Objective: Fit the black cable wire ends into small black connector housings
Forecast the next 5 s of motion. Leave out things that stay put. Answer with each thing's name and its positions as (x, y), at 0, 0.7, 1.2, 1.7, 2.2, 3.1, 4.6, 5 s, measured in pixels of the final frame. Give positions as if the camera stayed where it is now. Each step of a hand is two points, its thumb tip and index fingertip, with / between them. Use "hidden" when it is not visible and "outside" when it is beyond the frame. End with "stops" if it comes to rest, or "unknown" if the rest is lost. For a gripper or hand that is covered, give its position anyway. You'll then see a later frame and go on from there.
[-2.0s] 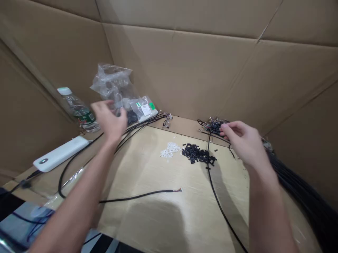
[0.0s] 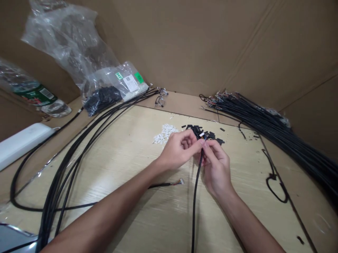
black cable with exposed wire ends: (194, 197) (194, 195) (194, 199) (195, 201) (196, 199) (193, 198) (194, 209) (193, 209)
small white connector housing: (201, 135) (199, 142) (198, 142) (197, 143) (197, 140) (200, 142) hidden hidden
left hand: (210, 145)/(196, 150) (204, 140)/(197, 142) (207, 144)/(197, 143) (206, 143)/(197, 143) (202, 145)/(200, 138) (207, 142)/(200, 143) (204, 143)/(201, 143) (202, 139)/(197, 139)

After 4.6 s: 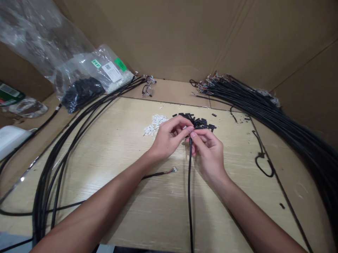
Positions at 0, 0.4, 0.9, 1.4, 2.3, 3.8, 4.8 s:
black cable with exposed wire ends: (189, 193) (188, 193) (189, 185) (189, 186) (189, 192) (189, 186) (192, 186)
right hand: (189, 132)/(192, 135) (187, 133)/(188, 134) (190, 130)/(192, 135) (190, 130)/(193, 135) (194, 135)/(192, 139) (192, 131)/(192, 133) (196, 132)/(196, 137)

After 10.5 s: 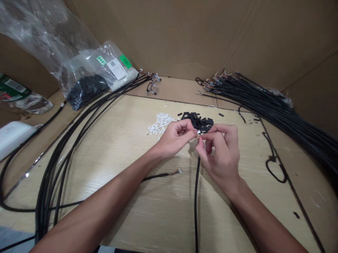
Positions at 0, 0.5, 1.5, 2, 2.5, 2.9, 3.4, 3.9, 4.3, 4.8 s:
left hand: (202, 132)/(191, 137) (200, 133)/(190, 138) (198, 133)/(189, 137) (198, 134)/(190, 138) (197, 133)/(189, 139) (198, 134)/(191, 139) (204, 135)/(193, 138) (209, 129)/(191, 136) (207, 132)/(193, 137) (207, 131)/(193, 136)

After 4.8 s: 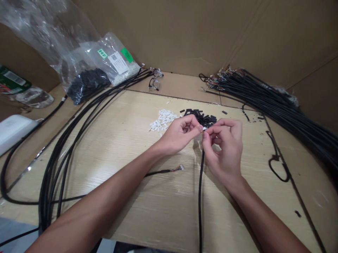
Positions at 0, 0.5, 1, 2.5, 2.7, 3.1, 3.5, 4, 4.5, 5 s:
black cable with exposed wire ends: (200, 191) (202, 189) (206, 189) stops
left hand: (211, 128)/(196, 133) (210, 120)/(197, 127) (207, 129)/(200, 131) (205, 127)/(204, 124) (207, 127)/(204, 126) (208, 128)/(206, 128) (206, 129)/(204, 129) (208, 124)/(203, 124) (208, 125)/(206, 125) (208, 128)/(204, 126)
right hand: (205, 134)/(205, 135) (200, 128)/(199, 136) (205, 126)/(205, 133) (203, 127)/(205, 131) (204, 126)/(206, 131) (204, 126)/(206, 128) (207, 124)/(208, 131) (207, 124)/(207, 132) (208, 126)/(208, 132) (209, 128)/(210, 131)

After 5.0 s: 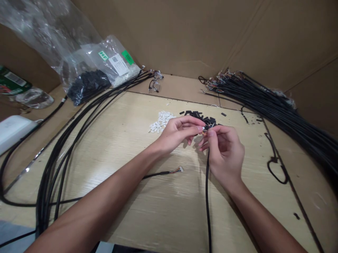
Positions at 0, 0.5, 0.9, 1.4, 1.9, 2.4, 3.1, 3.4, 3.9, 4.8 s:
left hand: (207, 130)/(203, 128) (204, 129)/(202, 128) (204, 130)/(201, 128) (204, 130)/(202, 128) (205, 131)/(201, 129) (210, 132)/(202, 131) (217, 134)/(204, 133) (215, 132)/(204, 130) (213, 132)/(204, 130) (218, 130)/(202, 134)
right hand: (208, 130)/(209, 133) (207, 134)/(206, 133) (207, 135)/(207, 134) (207, 135)/(206, 136) (207, 135)/(203, 135) (206, 135)/(203, 137) (208, 135)/(205, 137) (207, 135)/(204, 137) (208, 135)/(205, 136) (205, 135)/(210, 132)

